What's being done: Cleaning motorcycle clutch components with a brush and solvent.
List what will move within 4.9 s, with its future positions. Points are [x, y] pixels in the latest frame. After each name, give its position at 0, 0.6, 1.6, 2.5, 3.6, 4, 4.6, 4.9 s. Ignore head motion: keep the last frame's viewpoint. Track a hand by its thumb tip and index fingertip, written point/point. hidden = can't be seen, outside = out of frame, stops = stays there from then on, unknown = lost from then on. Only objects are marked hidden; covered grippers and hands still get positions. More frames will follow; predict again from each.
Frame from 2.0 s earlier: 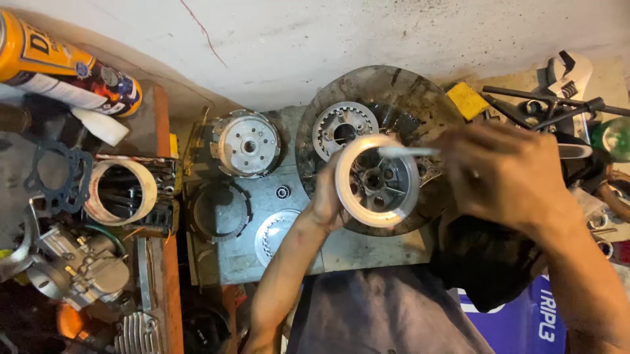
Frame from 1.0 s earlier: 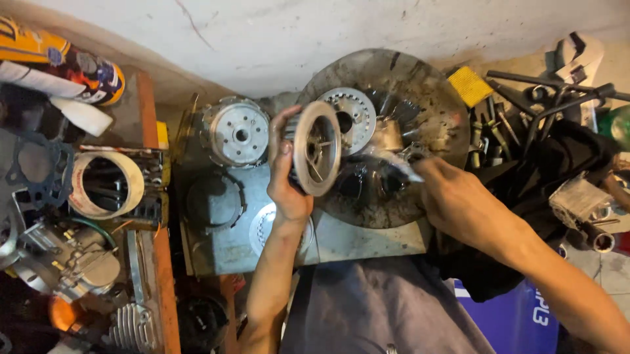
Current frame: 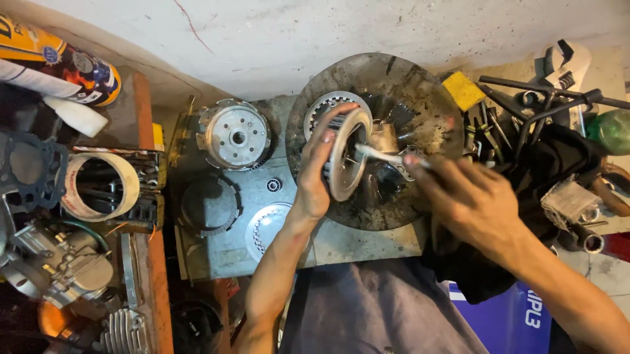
silver splined clutch hub: [346, 153] [345, 148] [345, 157] [341, 153] [352, 165] [340, 161] [352, 171] [351, 166]
white toothbrush: [402, 160] [405, 151] [399, 160] [369, 164] [394, 152] [410, 149] [397, 156] [416, 145]
left hand: [326, 133]/[353, 108] [305, 132]/[334, 114] [323, 140]/[353, 114] [302, 158]/[297, 132] [313, 154]/[342, 124] [319, 142]/[347, 119] [309, 146]/[358, 122] [308, 138]/[338, 126]
right hand: [436, 189]/[410, 158] [431, 194]/[407, 155] [433, 190]/[410, 155] [411, 218]/[386, 156] [434, 174]/[405, 150] [457, 181]/[422, 153] [445, 177]/[408, 154] [466, 179]/[426, 146]

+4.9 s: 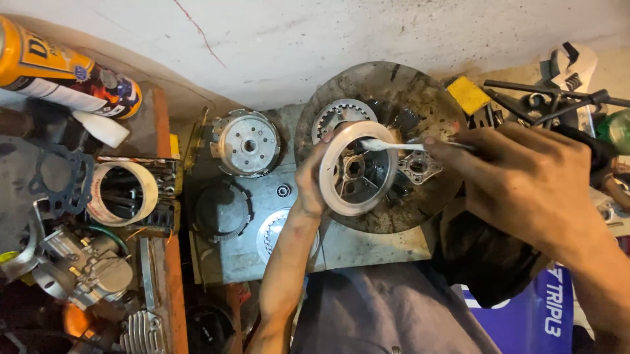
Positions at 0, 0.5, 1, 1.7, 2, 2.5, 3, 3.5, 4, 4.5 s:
silver splined clutch hub: [357, 168] [361, 157] [358, 164] [343, 166] [341, 161] [366, 153] [355, 158] [359, 159] [346, 116] [342, 107]
white toothbrush: [418, 147] [419, 143] [410, 159] [396, 143] [400, 159] [390, 169] [382, 175] [394, 151] [387, 106] [371, 108]
left hand: [316, 141]/[345, 130] [316, 141]/[345, 130] [321, 139]/[353, 126] [308, 143]/[339, 131] [296, 153]/[339, 131] [314, 143]/[342, 114] [324, 161]/[337, 123] [312, 154]/[339, 136] [298, 117]/[318, 95] [298, 117]/[319, 92]
right hand: [468, 179]/[427, 147] [460, 181]/[425, 146] [458, 186]/[427, 153] [430, 176]/[405, 137] [439, 201]/[412, 154] [424, 202]/[400, 166] [419, 204]/[396, 170] [427, 189]/[401, 150] [412, 134]/[393, 101] [400, 143]/[384, 107]

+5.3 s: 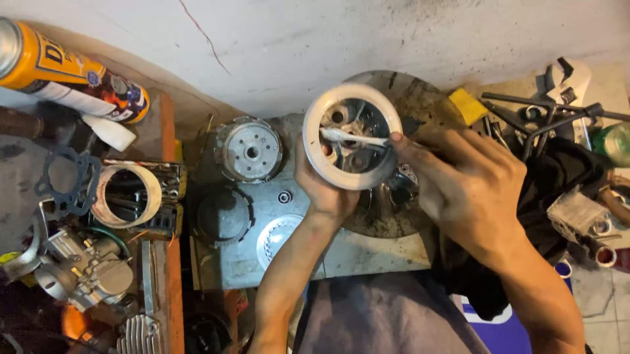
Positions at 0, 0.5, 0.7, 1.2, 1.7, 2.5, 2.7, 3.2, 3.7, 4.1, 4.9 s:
silver splined clutch hub: [351, 136] [359, 128] [348, 136] [335, 146] [366, 149] [352, 138] [353, 140] [333, 148] [340, 145] [339, 106] [355, 103]
white toothbrush: [379, 142] [374, 160] [388, 175] [390, 177] [391, 178] [387, 178] [380, 168] [381, 176] [395, 179] [408, 110] [381, 141]
left hand: [305, 135]/[323, 121] [309, 138]/[339, 118] [304, 152]/[326, 102] [293, 181]/[296, 128] [320, 166]/[351, 116] [307, 152]/[330, 139] [304, 154]/[330, 113] [298, 154]/[310, 108] [292, 134]/[311, 103] [290, 117]/[315, 94] [303, 96]/[330, 88]
right hand: [418, 160]/[393, 135] [409, 187]/[388, 158] [422, 206]/[406, 175] [423, 201]/[408, 174] [427, 198]/[405, 176] [418, 196]/[401, 175] [410, 186]/[398, 169] [414, 198]/[399, 174] [425, 197]/[414, 176] [426, 133]/[424, 115] [399, 154]/[394, 138]

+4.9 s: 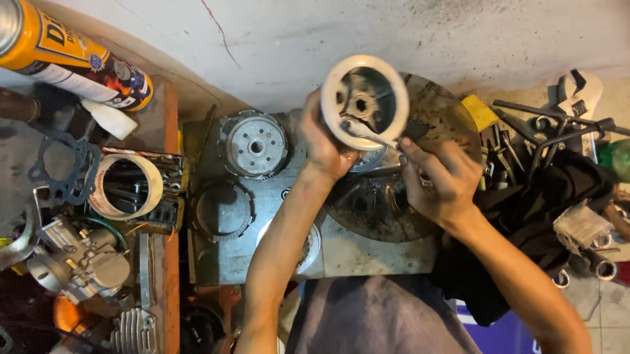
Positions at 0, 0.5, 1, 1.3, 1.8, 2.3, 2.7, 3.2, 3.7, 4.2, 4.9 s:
silver splined clutch hub: [364, 102] [385, 117] [385, 124] [388, 134] [402, 126] [390, 146] [375, 128] [371, 134] [364, 132] [376, 128] [376, 129]
white toothbrush: [391, 144] [409, 126] [431, 99] [400, 147] [476, 119] [497, 141] [437, 143] [403, 145] [421, 134] [406, 167] [409, 162]
left hand: [310, 93]/[339, 86] [331, 104]/[369, 81] [352, 113]/[383, 81] [352, 99]/[398, 100] [421, 159]/[387, 80] [384, 171]/[379, 111] [378, 153]/[351, 101] [334, 132]/[350, 96] [336, 140]/[337, 101] [356, 139]/[345, 96] [341, 131]/[346, 91]
right hand: [408, 157]/[405, 141] [423, 137]/[424, 125] [444, 121]/[444, 110] [415, 156]/[412, 146] [433, 139]/[428, 123] [432, 164]/[423, 147] [448, 166]/[451, 134] [423, 172]/[411, 136] [432, 165]/[426, 130] [418, 194]/[413, 163] [419, 187]/[418, 159]

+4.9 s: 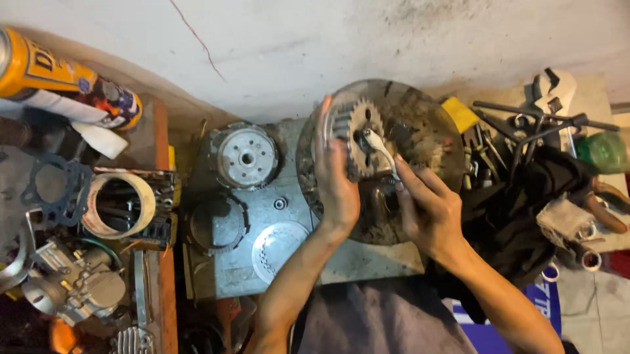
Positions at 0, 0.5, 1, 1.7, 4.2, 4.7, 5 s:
silver splined clutch hub: [356, 136] [351, 138] [354, 139] [346, 144] [404, 133] [404, 126] [394, 130]
white toothbrush: [393, 165] [414, 172] [376, 190] [497, 160] [535, 195] stops
plastic bottle of green solvent: [601, 153] [601, 153] [601, 153] [601, 153] hidden [578, 139] [573, 139]
left hand: [321, 139]/[326, 100] [374, 160]/[324, 110] [380, 165]/[328, 102] [360, 160]/[333, 113] [412, 133]/[404, 132] [387, 147]/[385, 137] [368, 134]/[380, 121]
right hand: [404, 189]/[401, 161] [439, 203]/[430, 173] [410, 211]/[400, 180] [470, 183]/[479, 161] unknown

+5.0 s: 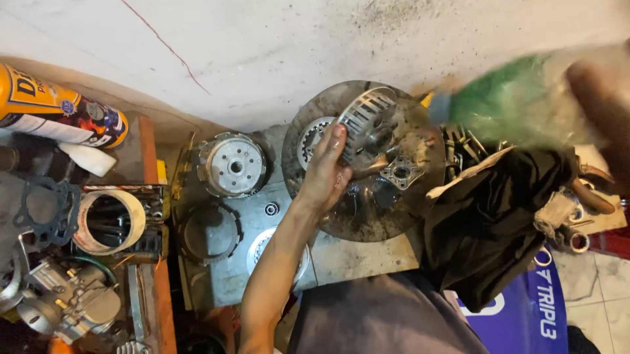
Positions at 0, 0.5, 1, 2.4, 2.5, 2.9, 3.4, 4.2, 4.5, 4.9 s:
silver splined clutch hub: [367, 128] [358, 127] [352, 126] [357, 136] [355, 135] [370, 142] [365, 145] [343, 143] [344, 129] [358, 149]
plastic bottle of green solvent: [526, 122] [520, 123] [528, 105] [512, 139] [510, 141] [509, 129] [510, 101] [500, 119] [487, 140] [490, 130]
left hand: [342, 134]/[355, 121] [349, 139]/[342, 111] [363, 147]/[332, 104] [358, 168]/[353, 160] [352, 168]/[356, 159] [361, 177]/[362, 151] [359, 188]/[357, 128] [313, 154]/[350, 99] [303, 121]/[347, 112] [330, 127]/[366, 123]

